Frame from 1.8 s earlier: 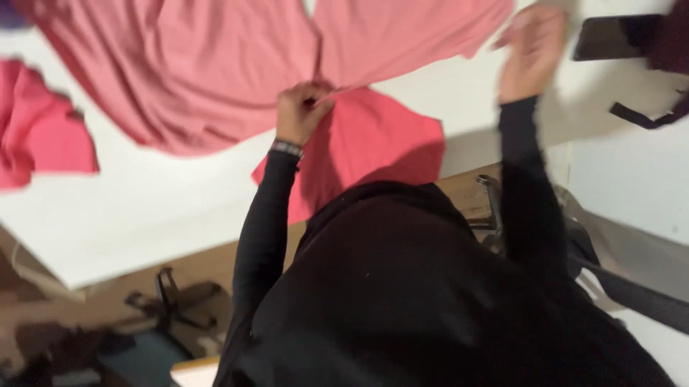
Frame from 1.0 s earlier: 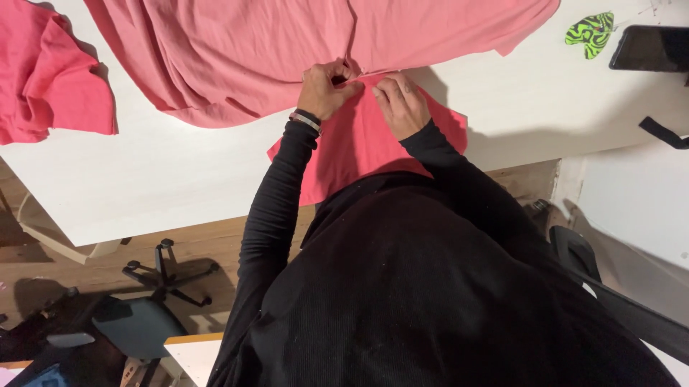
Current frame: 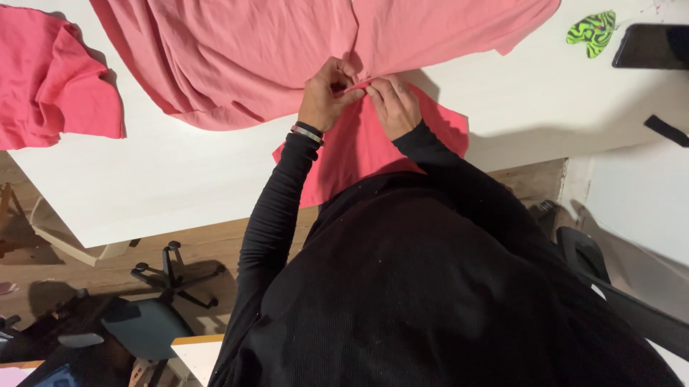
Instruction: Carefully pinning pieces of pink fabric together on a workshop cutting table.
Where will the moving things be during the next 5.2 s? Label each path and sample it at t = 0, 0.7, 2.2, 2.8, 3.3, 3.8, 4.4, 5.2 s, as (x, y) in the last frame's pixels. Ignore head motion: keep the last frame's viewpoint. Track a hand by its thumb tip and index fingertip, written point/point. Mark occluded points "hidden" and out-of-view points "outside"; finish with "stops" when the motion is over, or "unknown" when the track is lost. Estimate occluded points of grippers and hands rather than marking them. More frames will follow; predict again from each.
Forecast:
large light pink garment: (307, 47) (307, 47) (345, 50) (345, 49) (344, 46) (340, 54) (346, 55) (351, 54)
coral pink fabric piece: (369, 138) (372, 138) (378, 138) (376, 141) (369, 140) (380, 136) (383, 133) (386, 135)
left hand: (362, 90)/(353, 78) (357, 92)/(359, 84) (351, 99)/(347, 89) (333, 113)/(329, 103) (294, 118)/(291, 114) (345, 110)/(339, 100) (350, 93)/(345, 87) (354, 96)/(347, 92)
right hand: (372, 88)/(373, 84) (374, 87)/(376, 83) (373, 86)/(378, 80) (374, 88)/(376, 83) (381, 83)/(382, 79) (380, 83)/(380, 79) (383, 84)/(384, 80) (386, 85)/(387, 81)

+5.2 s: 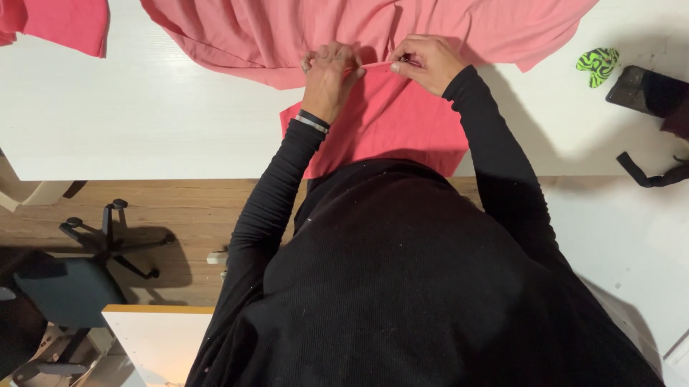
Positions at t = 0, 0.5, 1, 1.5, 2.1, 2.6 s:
right hand: (393, 68)/(394, 64) (380, 74)/(384, 64) (383, 73)/(387, 68) (394, 74)/(394, 62) (377, 74)/(380, 62) (379, 74)/(380, 66)

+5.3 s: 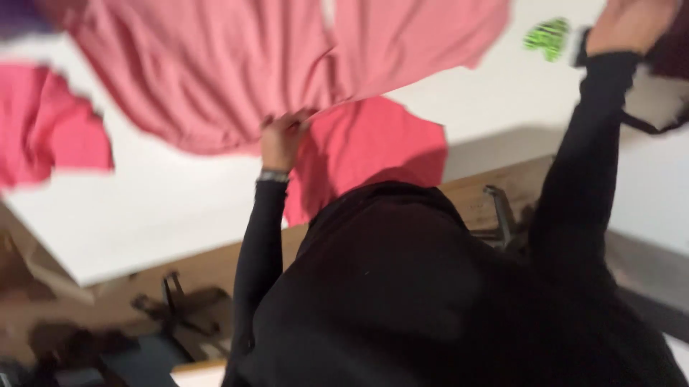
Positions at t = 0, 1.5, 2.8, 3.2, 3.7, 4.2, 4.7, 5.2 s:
large light pink garment: (280, 59) (281, 67) (284, 62) (288, 57) (289, 54) (295, 51) (285, 52) (285, 48)
coral pink fabric piece: (364, 148) (329, 150) (327, 149) (323, 145) (319, 141) (311, 138) (309, 137) (291, 141)
left hand: (306, 121)/(305, 117) (294, 113)/(293, 109) (299, 112)/(297, 104) (272, 122)/(264, 120) (270, 129)/(261, 125) (256, 115)/(245, 116) (258, 119)/(248, 113) (224, 127)/(219, 125)
right hand: (559, 6)/(554, 2) (312, 106)/(317, 103) (306, 104)/(294, 84) (307, 100)/(303, 91) (298, 94)/(299, 85) (305, 80)/(306, 72) (302, 79)/(311, 76) (305, 77)/(311, 75)

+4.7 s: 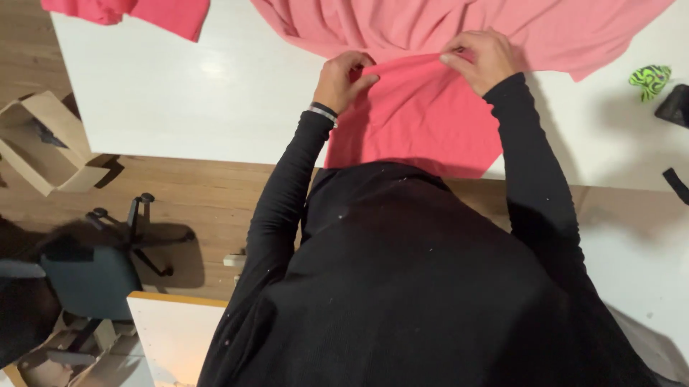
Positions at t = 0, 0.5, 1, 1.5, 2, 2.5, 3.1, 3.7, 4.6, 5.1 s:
large light pink garment: (441, 22) (450, 18) (431, 39) (426, 42) (434, 49) (430, 51) (452, 38) (436, 43) (427, 42) (430, 44)
coral pink fabric piece: (415, 116) (399, 112) (396, 114) (412, 133) (416, 133) (414, 135) (391, 125) (393, 128) (399, 129) (400, 128)
left hand: (372, 75)/(364, 65) (336, 67)/(330, 63) (333, 60)/(326, 53) (415, 94)/(412, 67) (410, 91)/(399, 79) (403, 89)/(397, 78) (301, 38)/(307, 25) (342, 74)/(331, 70) (391, 88)/(388, 59) (392, 86)/(391, 57)
right hand: (444, 57)/(452, 57) (451, 55)/(457, 56) (445, 62)/(449, 58) (440, 88)/(444, 87) (448, 88)/(453, 85) (448, 88)/(452, 86) (446, 94)/(450, 90) (443, 90)/(447, 87) (435, 87)/(438, 82) (439, 82)/(439, 78)

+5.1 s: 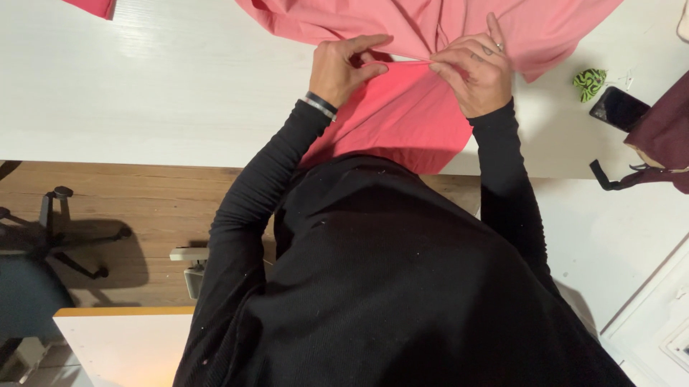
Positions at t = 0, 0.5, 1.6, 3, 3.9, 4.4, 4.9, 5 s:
left hand: (386, 68)/(385, 37) (378, 57)/(374, 46) (387, 59)/(379, 54) (395, 63)/(390, 47) (385, 57)/(374, 53) (377, 54)/(378, 48) (373, 51)/(374, 47) (373, 50)/(371, 48)

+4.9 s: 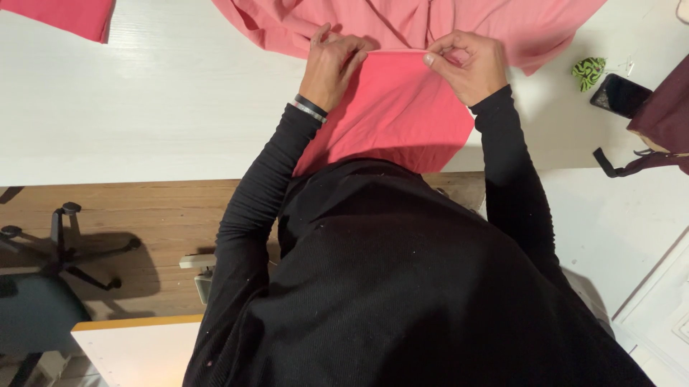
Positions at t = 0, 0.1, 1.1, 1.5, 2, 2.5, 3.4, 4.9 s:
large light pink garment: (409, 23) (411, 24) (410, 20) (411, 19) (414, 20) (414, 21) (397, 30) outside
coral pink fabric piece: (390, 110) (392, 109) (397, 112) (396, 112) (395, 112) (393, 113) (381, 123) (397, 139)
left hand: (364, 50)/(365, 47) (365, 50)/(363, 48) (389, 90)/(380, 79) (384, 63)/(377, 54) (379, 62)/(371, 60) (373, 56)/(360, 57) (366, 68)/(364, 65) (364, 72)/(360, 71)
right hand: (428, 57)/(430, 52) (429, 56)/(431, 52) (428, 54)/(430, 50) (429, 55)/(430, 52) (432, 56)/(435, 52) (431, 58)/(433, 55) (402, 74)/(405, 51) (619, 134)/(620, 141)

